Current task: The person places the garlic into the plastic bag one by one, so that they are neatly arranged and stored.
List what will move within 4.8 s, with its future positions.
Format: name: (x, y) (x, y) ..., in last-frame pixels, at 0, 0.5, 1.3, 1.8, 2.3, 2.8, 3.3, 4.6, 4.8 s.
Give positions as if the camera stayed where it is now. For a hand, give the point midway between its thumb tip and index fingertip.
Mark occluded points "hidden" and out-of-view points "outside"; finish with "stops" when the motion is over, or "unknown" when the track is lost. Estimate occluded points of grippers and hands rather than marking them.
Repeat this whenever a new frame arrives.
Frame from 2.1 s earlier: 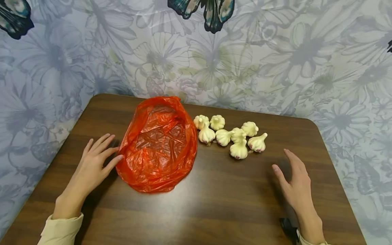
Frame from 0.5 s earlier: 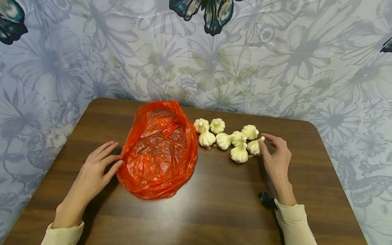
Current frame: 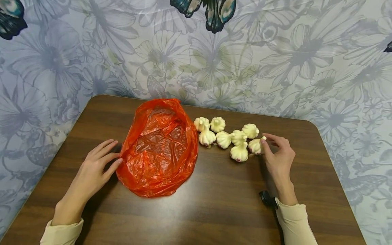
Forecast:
white garlic bulb: (256, 146) (264, 141) (248, 130) (229, 126) (197, 130) (175, 134) (156, 137) (138, 155) (138, 156)
right hand: (266, 137) (277, 132) (259, 120) (237, 116) (201, 118) (176, 122) (154, 126) (132, 147) (133, 147)

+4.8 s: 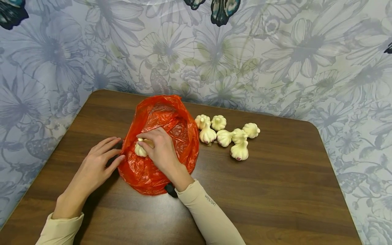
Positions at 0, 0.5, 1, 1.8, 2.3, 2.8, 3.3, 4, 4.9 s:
right hand: (135, 140) (136, 142) (138, 139) (151, 132) (163, 135) (187, 136) (202, 136) (231, 139) (246, 141)

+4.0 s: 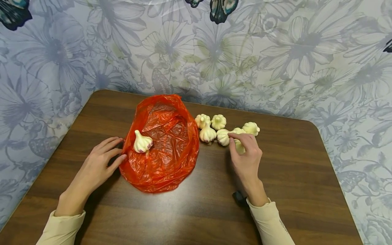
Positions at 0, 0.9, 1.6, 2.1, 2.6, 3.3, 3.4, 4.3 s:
white garlic bulb: (239, 147) (238, 150) (237, 151) (237, 146) (234, 144) (216, 135) (213, 133) (193, 124)
right hand: (231, 137) (246, 139) (243, 140) (245, 136) (241, 133) (223, 123) (220, 122) (198, 112)

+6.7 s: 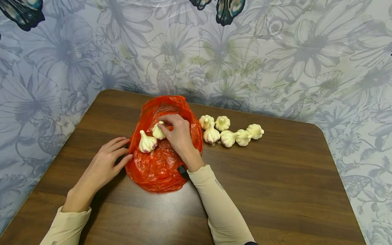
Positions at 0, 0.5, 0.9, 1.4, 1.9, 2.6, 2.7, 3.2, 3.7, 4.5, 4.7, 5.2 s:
white garlic bulb: (243, 137) (243, 137) (243, 137) (243, 137) (243, 137) (243, 137) (243, 137) (243, 137) (243, 137) (243, 137) (245, 135) (251, 130)
right hand: (157, 122) (157, 122) (161, 115) (171, 117) (189, 121) (229, 121) (236, 121) (258, 123) (248, 132) (251, 130) (254, 128) (260, 123)

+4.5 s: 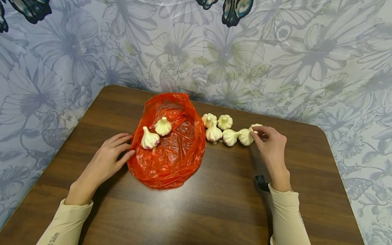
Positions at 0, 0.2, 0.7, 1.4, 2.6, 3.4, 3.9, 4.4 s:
white garlic bulb: (246, 137) (248, 135) (254, 130) (248, 122) (198, 109) (179, 115) (179, 122) (180, 121)
right hand: (253, 130) (256, 128) (263, 123) (258, 116) (205, 103) (181, 108) (177, 114) (177, 112)

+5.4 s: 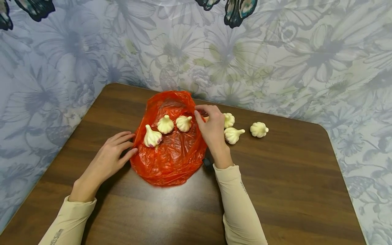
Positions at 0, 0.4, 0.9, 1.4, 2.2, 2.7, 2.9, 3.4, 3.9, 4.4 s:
white garlic bulb: (232, 135) (232, 135) (232, 135) (232, 135) (232, 136) (234, 135) (237, 132) (241, 128) (239, 126) (234, 124)
right hand: (195, 109) (216, 111) (243, 118) (247, 123) (241, 129) (243, 128) (247, 126) (251, 122) (251, 119) (247, 117)

